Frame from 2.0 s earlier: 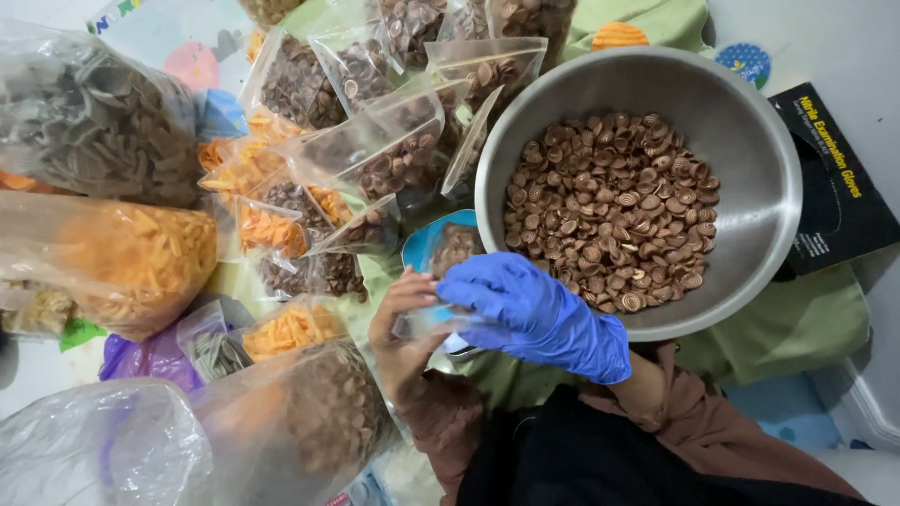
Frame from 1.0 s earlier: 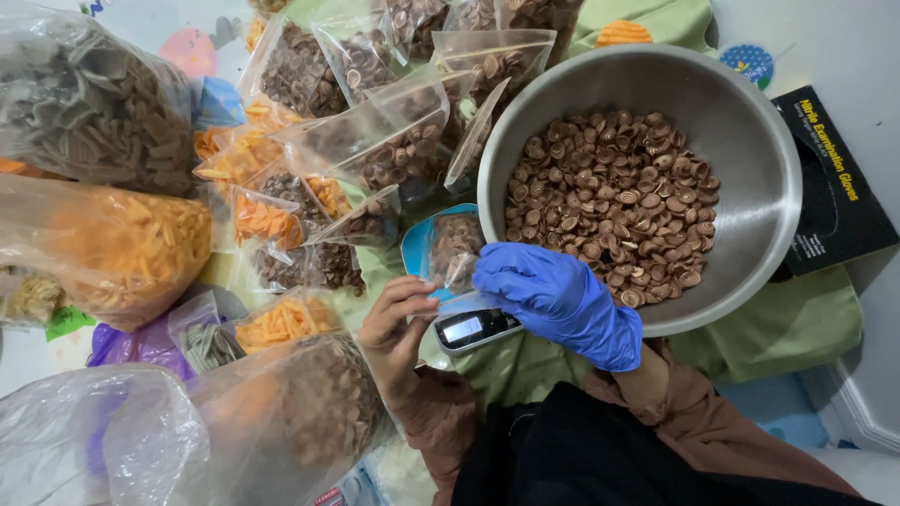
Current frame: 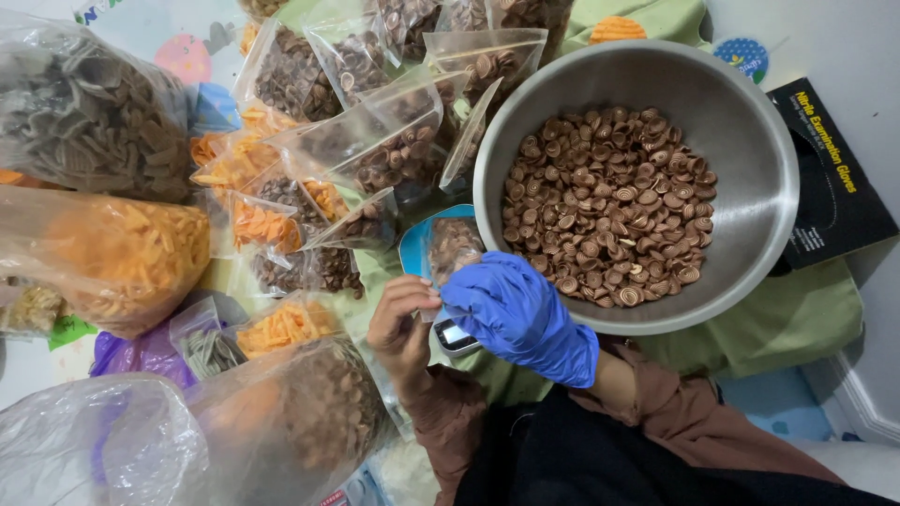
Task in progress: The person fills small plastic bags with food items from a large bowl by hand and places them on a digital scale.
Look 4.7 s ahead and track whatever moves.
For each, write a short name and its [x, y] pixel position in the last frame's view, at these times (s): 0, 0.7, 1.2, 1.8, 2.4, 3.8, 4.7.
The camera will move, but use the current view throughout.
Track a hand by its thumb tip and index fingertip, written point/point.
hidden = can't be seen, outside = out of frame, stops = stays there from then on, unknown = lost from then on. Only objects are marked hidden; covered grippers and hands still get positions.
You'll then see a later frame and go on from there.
small clear zip bag of brown snacks: [450, 261] [449, 262] [444, 262] [444, 263] [446, 267] [450, 271] [445, 290]
left hand: [438, 304]/[439, 299] [434, 301]/[433, 297] [416, 291]/[419, 291] [441, 299]/[438, 292] [440, 293]/[438, 291] [438, 295]/[437, 298] [403, 316]/[416, 308]
right hand: [441, 308]/[443, 298] [436, 297]/[446, 297] [443, 294]/[447, 287] [457, 297]/[454, 291] [459, 295]/[460, 287] [466, 304]/[477, 289] [481, 292]/[487, 289]

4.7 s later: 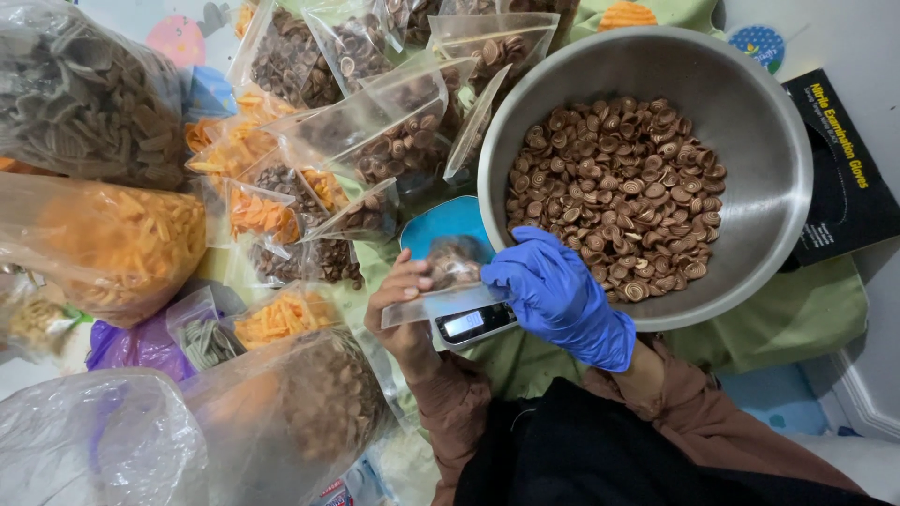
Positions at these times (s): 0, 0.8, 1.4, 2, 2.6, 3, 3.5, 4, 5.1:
left hand: [407, 303]/[420, 295] [408, 304]/[414, 293] [408, 305]/[412, 291] [413, 305]/[416, 292] [417, 304]/[420, 294] [417, 306]/[421, 295] [420, 303]/[423, 295] [425, 300]/[429, 295] [434, 312]/[439, 298]

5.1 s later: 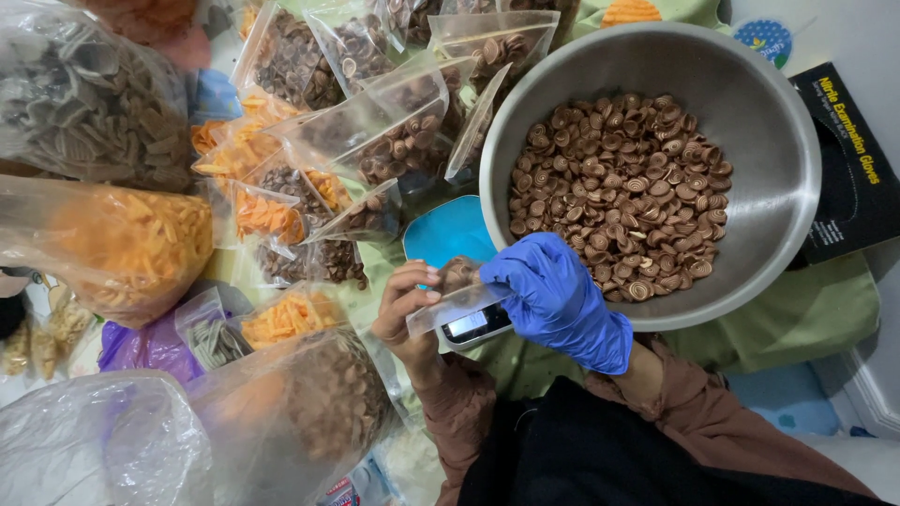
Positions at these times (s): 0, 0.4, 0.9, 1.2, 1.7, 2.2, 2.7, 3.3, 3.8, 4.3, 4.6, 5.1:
left hand: [435, 312]/[440, 297] [433, 305]/[439, 297] [435, 309]/[441, 298] [439, 308]/[443, 298] [437, 309]/[444, 296] [444, 311]/[445, 295] [437, 316]/[439, 300] [439, 316]/[440, 300] [443, 316]/[443, 300] [454, 313]/[451, 299] [459, 307]/[453, 296] [470, 302]/[461, 297]
right hand: [487, 278]/[490, 276] [484, 280]/[488, 276] [483, 282]/[485, 281] [480, 288]/[481, 280] [482, 284]/[485, 282] [483, 279]/[490, 277] [474, 288]/[481, 285] [483, 283]/[484, 286] [482, 286]/[486, 287] [485, 287]/[489, 292] [480, 290]/[483, 290] [480, 299]/[476, 297]

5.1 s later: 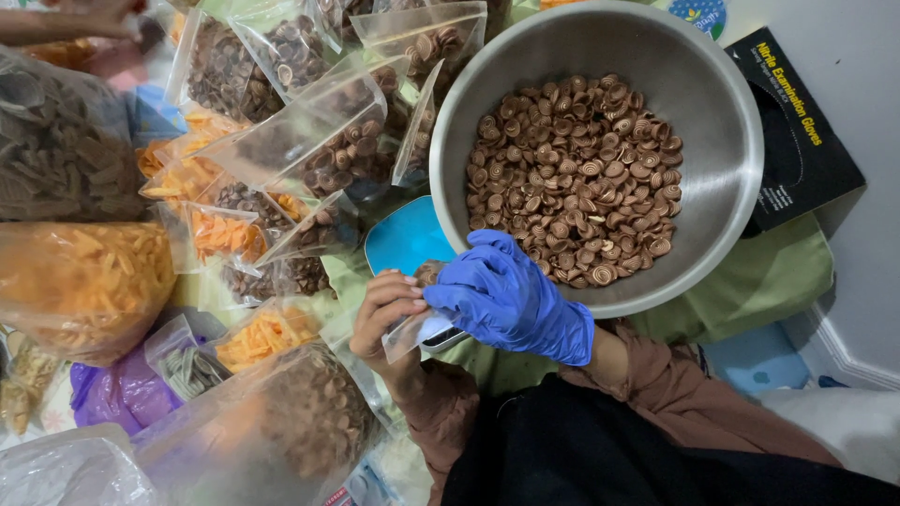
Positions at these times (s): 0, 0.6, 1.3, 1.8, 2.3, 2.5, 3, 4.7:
small clear zip bag of brown snacks: [425, 292] [426, 292] [423, 294] [414, 309] [392, 311] [398, 298] [361, 311] outside
left hand: [434, 308]/[425, 304] [437, 309]/[431, 306] [420, 323]/[413, 318] [349, 334]/[344, 321] [394, 333]/[318, 271] [418, 339]/[320, 267] [405, 272]/[321, 245] [443, 325]/[374, 278]
right hand: [439, 308]/[437, 305] [433, 314]/[446, 305] [436, 302]/[443, 295] [438, 336]/[423, 258] [410, 356]/[381, 319] [407, 334]/[388, 301] [399, 304]/[382, 256] outside

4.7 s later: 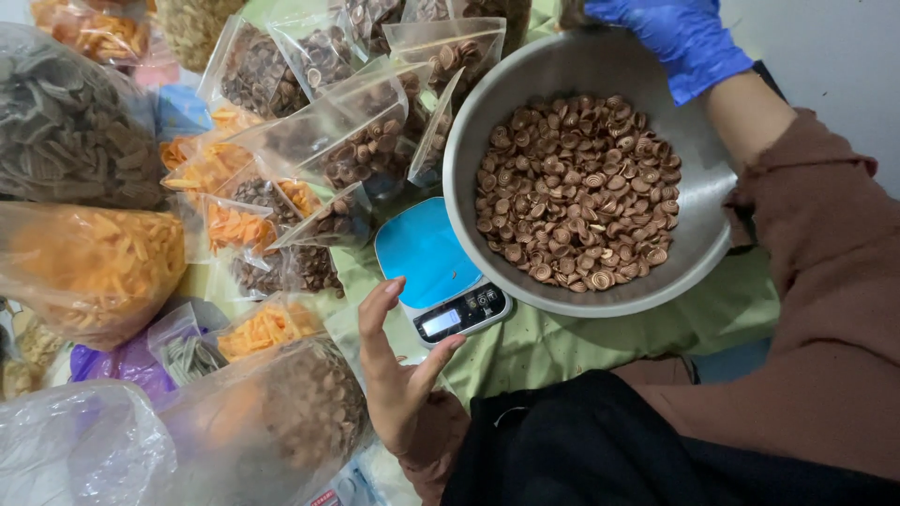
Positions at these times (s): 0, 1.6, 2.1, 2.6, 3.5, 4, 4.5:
small clear zip bag of brown snacks: [579, 13] hidden [569, 71] stops
empty clear zip bag: hidden hidden hidden hidden [363, 395] [301, 372] [355, 329]
left hand: [460, 335]/[398, 286] [457, 326]/[405, 279] [457, 326]/[413, 283] [409, 326]/[388, 300] [321, 370]/[319, 367] [262, 408]/[260, 401] [341, 352]/[332, 356]

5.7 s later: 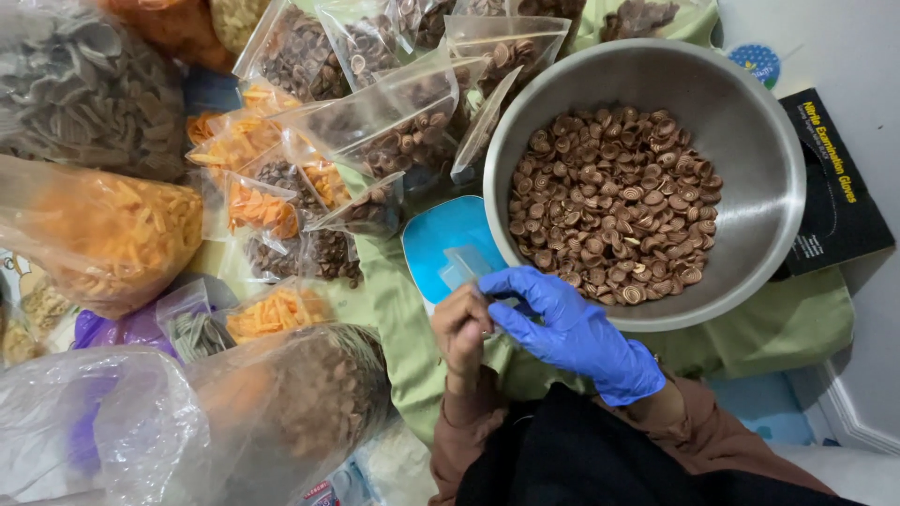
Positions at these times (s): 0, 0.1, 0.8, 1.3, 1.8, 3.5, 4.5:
empty clear zip bag: [468, 275] [471, 275] [480, 272] [480, 274] [460, 264] [463, 313] [445, 320]
left hand: [485, 331]/[492, 331] [489, 308]/[483, 327] [492, 301]/[490, 316] [507, 309]/[501, 325] [520, 330]/[515, 340] [550, 365]/[539, 391] [494, 375]/[480, 324]
right hand: [489, 306]/[477, 286] [486, 308]/[472, 288] [490, 324]/[488, 285] [501, 316]/[487, 278] [492, 290]/[481, 282] [433, 311]/[379, 329] [412, 313]/[406, 315]

